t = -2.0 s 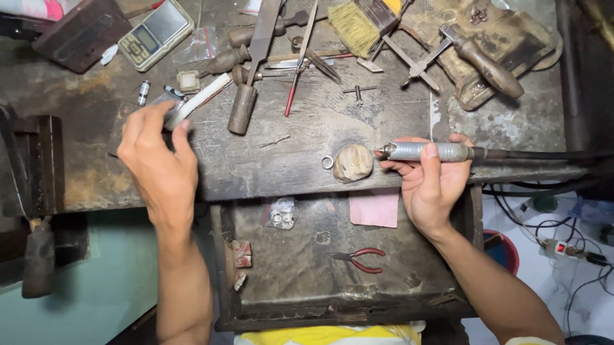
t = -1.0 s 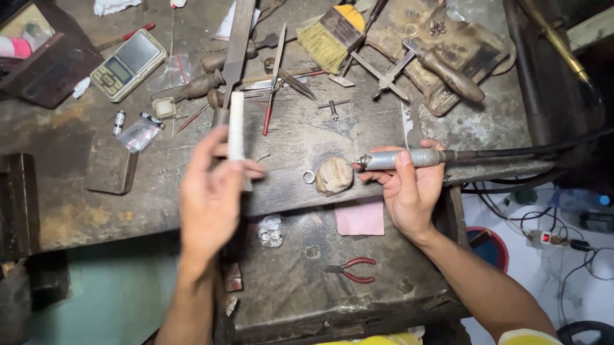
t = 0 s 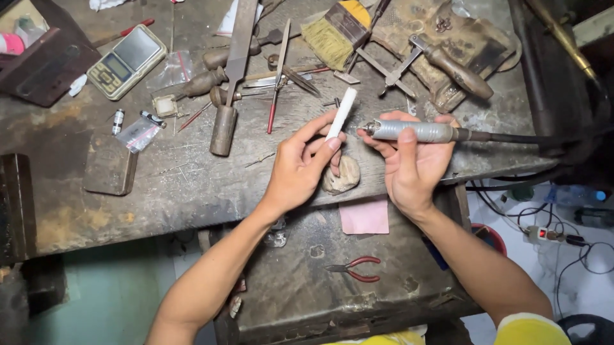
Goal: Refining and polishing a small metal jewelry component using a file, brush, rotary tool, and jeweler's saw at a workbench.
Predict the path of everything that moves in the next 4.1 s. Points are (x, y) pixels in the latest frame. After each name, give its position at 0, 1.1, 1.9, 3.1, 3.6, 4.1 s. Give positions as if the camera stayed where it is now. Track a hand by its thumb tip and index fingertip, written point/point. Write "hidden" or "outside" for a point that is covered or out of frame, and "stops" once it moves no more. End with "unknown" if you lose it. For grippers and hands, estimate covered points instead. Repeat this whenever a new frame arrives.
white rectangular stick: (336, 127) (340, 132) (293, 122) (274, 150) stops
silver rotary tool handpiece: (414, 132) (406, 135) (406, 134) (412, 168) (409, 172) (408, 172)
small silver ring: (316, 176) (316, 176) (316, 176) (345, 158) stops
left hand: (336, 143)/(338, 113) (339, 146)/(340, 123) (290, 133)/(295, 116) (340, 160)/(344, 157) (341, 162)/(340, 162) (341, 162)/(341, 164)
right hand: (408, 131)/(436, 114) (388, 136)/(425, 117) (393, 133)/(429, 118) (394, 166)/(431, 160) stops

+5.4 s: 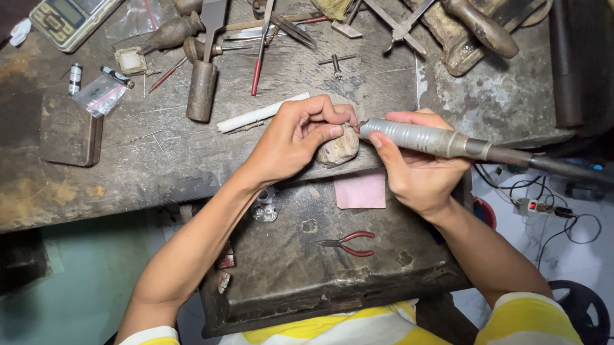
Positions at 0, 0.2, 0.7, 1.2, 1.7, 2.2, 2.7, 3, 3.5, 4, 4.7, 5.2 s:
silver rotary tool handpiece: (417, 138) (418, 137) (428, 146) (420, 144) (418, 141) (419, 136) (419, 135) (419, 133) (419, 132) (419, 139) (415, 121) (414, 126)
left hand: (342, 128)/(329, 133) (342, 128)/(331, 133) (339, 126)/(343, 123) (340, 128)/(343, 122) (342, 129)/(343, 125) (344, 129)/(345, 126) (344, 129)/(345, 127) (345, 129)/(344, 128) (344, 129)/(344, 126) (340, 127)/(345, 122) (340, 127)/(335, 129) (341, 129)/(333, 130)
right hand: (376, 131)/(395, 121) (376, 131)/(393, 121) (387, 130)/(406, 125) (385, 131)/(401, 124) (384, 129)/(401, 123) (371, 127)/(390, 120) (371, 127)/(390, 118) (371, 126)/(391, 117) (369, 127)/(388, 118) (375, 131)/(389, 122) (364, 120)/(378, 111) (362, 122)/(375, 114)

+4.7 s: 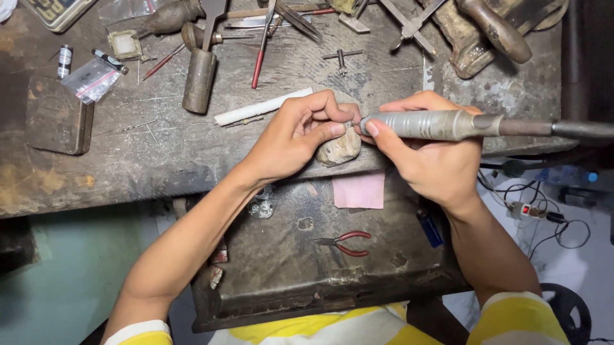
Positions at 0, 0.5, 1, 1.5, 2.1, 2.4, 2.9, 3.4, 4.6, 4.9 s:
silver rotary tool handpiece: (422, 126) (421, 130) (422, 135) (415, 137) (419, 145) (424, 147) (432, 152) (435, 128) (406, 102) (406, 102)
small silver ring: (348, 125) (349, 124) (349, 124) (349, 122) (352, 124) (351, 125) (349, 123) (344, 120) (311, 135) (303, 138)
left hand: (343, 127)/(337, 129) (343, 129)/(336, 130) (345, 128)/(333, 131) (346, 128)/(334, 130) (345, 126)/(330, 131) (345, 125)/(329, 129) (344, 123)/(348, 117) (343, 129)/(338, 106) (337, 117)/(344, 106) (301, 149)/(314, 128)
right hand: (369, 121)/(384, 112) (367, 123)/(380, 116) (367, 125)/(381, 116) (364, 126)/(377, 114) (372, 129)/(385, 117) (381, 133)/(393, 122) (400, 139)/(411, 123) (406, 118)/(413, 99) (424, 147)/(405, 119) (411, 203)/(426, 167)

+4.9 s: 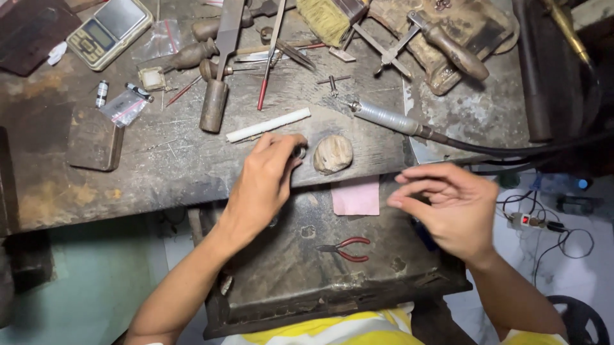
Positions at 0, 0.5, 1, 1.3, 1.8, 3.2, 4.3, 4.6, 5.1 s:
jeweler's saw with wooden handle: (403, 42) (403, 42) (403, 42) (403, 42) (403, 42) (391, 40) (355, 180) (325, 207) (375, 238)
left hand: (298, 159)/(308, 141) (337, 247)/(351, 227) (336, 226)/(345, 209) (309, 193)/(301, 173) (310, 208)/(303, 191) (303, 237)/(341, 216) (327, 274)/(318, 186) (333, 263)/(319, 197) (319, 268)/(349, 216)
right hand: (395, 202)/(405, 170) (371, 151)/(349, 136) (365, 179)/(368, 180) (354, 196)/(350, 198) (354, 202)/(358, 207) (373, 31)/(370, 17) (352, 240)/(379, 219) (313, 277)/(327, 259) (433, 256)/(417, 259)

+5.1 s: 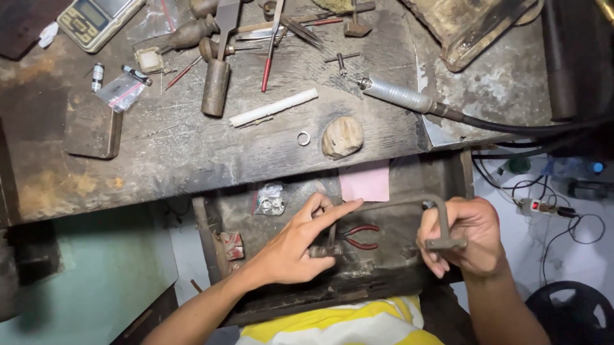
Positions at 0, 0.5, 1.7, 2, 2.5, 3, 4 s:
small silver ring: (303, 139) (303, 139) (303, 139) (303, 139) (303, 139) (305, 139) (337, 140)
jeweler's saw with wooden handle: (386, 225) (372, 239) (349, 213) (363, 206) (404, 192) (386, 208) (378, 194)
left hand: (328, 257)/(359, 202) (304, 252)/(351, 211) (361, 271)/(360, 207) (366, 299)/(365, 193) (323, 223)/(302, 179) (307, 145)/(305, 122) (333, 151)/(337, 124)
right hand: (451, 242)/(432, 246) (417, 268)/(380, 279) (364, 288)/(367, 222) (351, 270)/(371, 235) (391, 246)/(420, 197) (391, 247)/(394, 210) (379, 235)/(379, 201)

